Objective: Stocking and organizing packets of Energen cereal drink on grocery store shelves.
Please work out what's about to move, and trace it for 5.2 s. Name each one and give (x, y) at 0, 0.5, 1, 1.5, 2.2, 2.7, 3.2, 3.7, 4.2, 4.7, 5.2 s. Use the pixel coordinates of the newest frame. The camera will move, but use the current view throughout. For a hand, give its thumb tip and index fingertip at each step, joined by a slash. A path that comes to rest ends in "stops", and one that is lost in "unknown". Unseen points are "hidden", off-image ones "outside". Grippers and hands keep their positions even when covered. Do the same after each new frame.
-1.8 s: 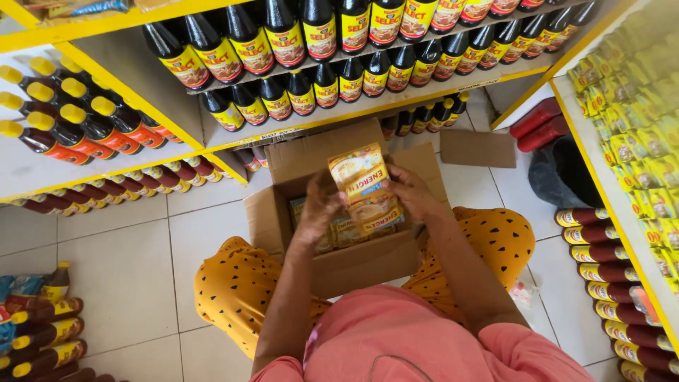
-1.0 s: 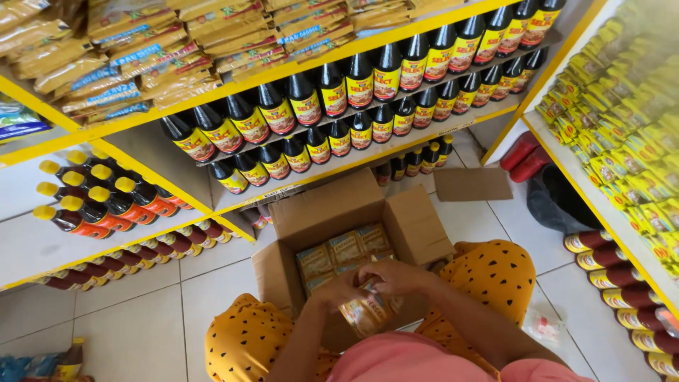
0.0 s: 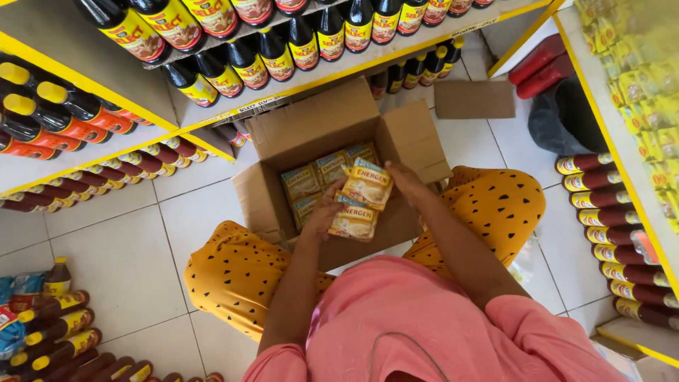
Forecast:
yellow Energen sachet bundle: (361, 201) (363, 185) (367, 176) (401, 120) outside outside outside outside outside hidden hidden
left hand: (349, 207)/(350, 180) (349, 196)/(345, 167) (350, 186)/(352, 166) (391, 108)/(384, 110) outside outside outside outside outside (319, 189)/(320, 179) (332, 214)/(327, 206)
right hand: (386, 164)/(381, 170) (387, 158)/(378, 152) (383, 161)/(379, 140) (427, 98)/(423, 75) outside outside outside outside outside (367, 172)/(359, 158) (354, 199)/(348, 198)

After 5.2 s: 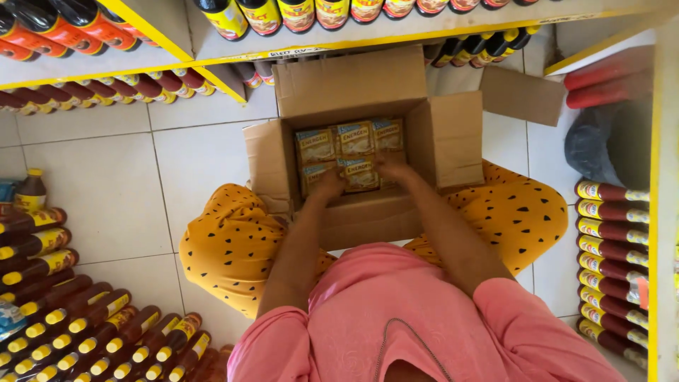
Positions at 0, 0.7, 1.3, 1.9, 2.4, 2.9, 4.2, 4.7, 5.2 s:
thick yellow Energen sachet bundle: (356, 156) (364, 154) (356, 155) (359, 149) (366, 161) (366, 152) (364, 156) (371, 158) (355, 167)
left hand: (347, 178)/(344, 166) (364, 184)/(345, 165) (349, 166)/(345, 158) (343, 135)/(345, 140) (351, 182)/(343, 170) (352, 151)/(340, 141) (364, 162)/(346, 133) (368, 169)/(360, 161) (351, 161)/(343, 152)
right hand: (374, 168)/(368, 164) (367, 166)/(369, 167) (364, 168)/(367, 168) (386, 134)/(357, 152) (386, 150)/(369, 146) (377, 166)/(380, 134) (401, 141)/(397, 142) (403, 144)/(405, 148) (399, 153)/(386, 151)

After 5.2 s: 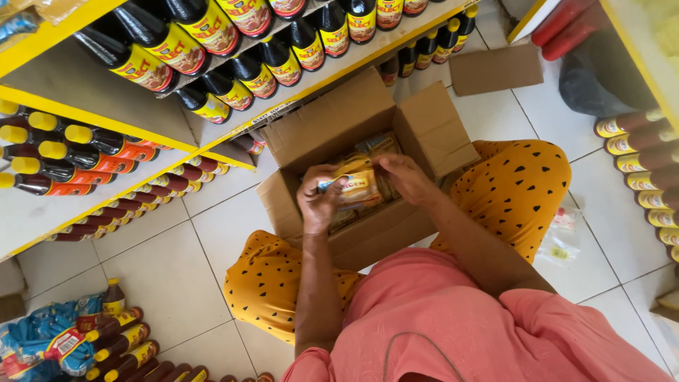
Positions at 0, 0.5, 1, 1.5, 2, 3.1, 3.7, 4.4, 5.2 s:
thick yellow Energen sachet bundle: (353, 186) (327, 210) (318, 218) (313, 222) (313, 219) (321, 218) (342, 205) (326, 213) (342, 216)
left hand: (347, 181)/(337, 177) (305, 205)/(291, 200) (278, 222)/(272, 215) (262, 227)/(264, 216) (252, 224)/(257, 213) (256, 232)/(257, 222) (319, 209)/(309, 204) (267, 233)/(269, 225) (298, 228)/(293, 222)
right hand: (384, 160)/(373, 164) (368, 197)/(357, 168) (356, 203)/(349, 189) (354, 202)/(343, 191) (362, 174)/(351, 163) (372, 173)/(366, 164) (376, 154)/(366, 142) (390, 140)/(382, 136) (394, 144)/(392, 137)

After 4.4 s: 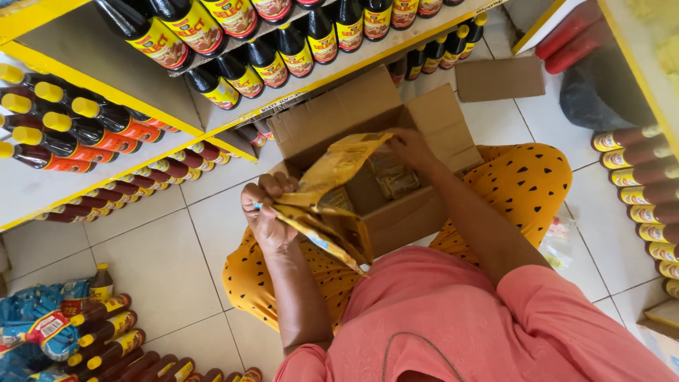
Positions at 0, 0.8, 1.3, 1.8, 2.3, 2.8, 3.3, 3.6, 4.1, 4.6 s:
thick yellow Energen sachet bundle: (324, 202) (339, 206) (351, 186) (348, 192) (344, 191) (344, 187) (368, 173) (379, 166) (390, 167) (371, 162)
left hand: (267, 213)/(269, 206) (298, 211)/(293, 205) (343, 177)/(333, 176) (337, 173)/(323, 172) (332, 174)/(321, 173) (317, 164)/(304, 155) (312, 161)/(317, 154) (356, 172)/(353, 152) (378, 181)/(362, 152) (354, 178)/(341, 157)
right hand: (389, 137)/(382, 132) (393, 141)/(390, 134) (379, 150)/(371, 144) (374, 166)/(361, 159) (363, 206)/(354, 142) (356, 203)/(358, 162) (383, 183)/(366, 174) (400, 171)/(379, 165) (405, 172)/(385, 153) (388, 165)/(375, 161)

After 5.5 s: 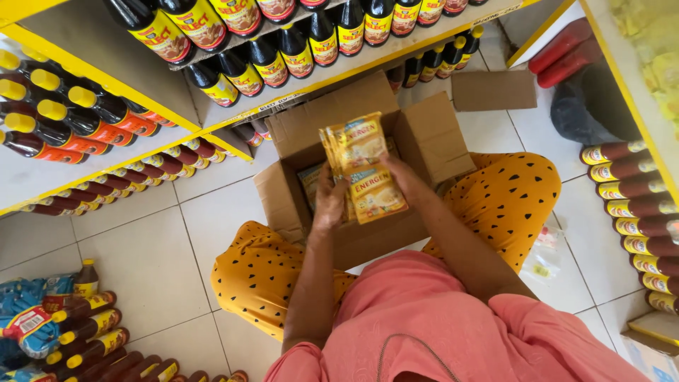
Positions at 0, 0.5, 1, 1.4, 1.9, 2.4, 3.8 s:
thick yellow Energen sachet bundle: (363, 168) (359, 174) (364, 175) (403, 148) (495, 61) outside outside
left hand: (346, 177)/(338, 157) (333, 166)/(335, 156) (340, 151)/(332, 144) (386, 185)/(364, 150) (453, 152)/(442, 74) outside outside
right hand: (387, 154)/(365, 159) (374, 169)/(373, 150) (370, 180)/(373, 155) (419, 141)/(403, 133) (522, 79)/(501, 45) outside outside

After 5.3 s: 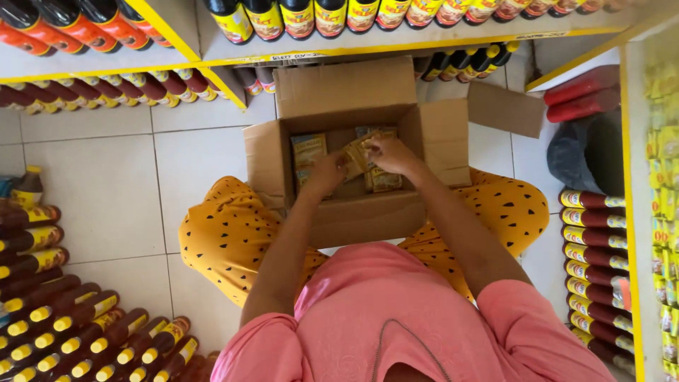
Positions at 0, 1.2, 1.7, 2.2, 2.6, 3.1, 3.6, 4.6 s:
short yellow Energen sachet strip: (356, 158) (345, 165) (341, 156) (356, 103) (356, 62) (336, 136) (313, 150) hidden
left hand: (346, 166)/(342, 154) (357, 166)/(348, 169) (339, 159)/(335, 151) (342, 144)/(337, 128) (337, 130)/(327, 113) (323, 127)/(313, 75) (311, 111)/(313, 98) unknown
right hand: (367, 155)/(368, 146) (356, 169)/(356, 160) (359, 154)/(361, 159) (375, 107)/(374, 93) (385, 79)/(384, 39) (354, 107)/(341, 91) (363, 102)/(367, 85) unknown

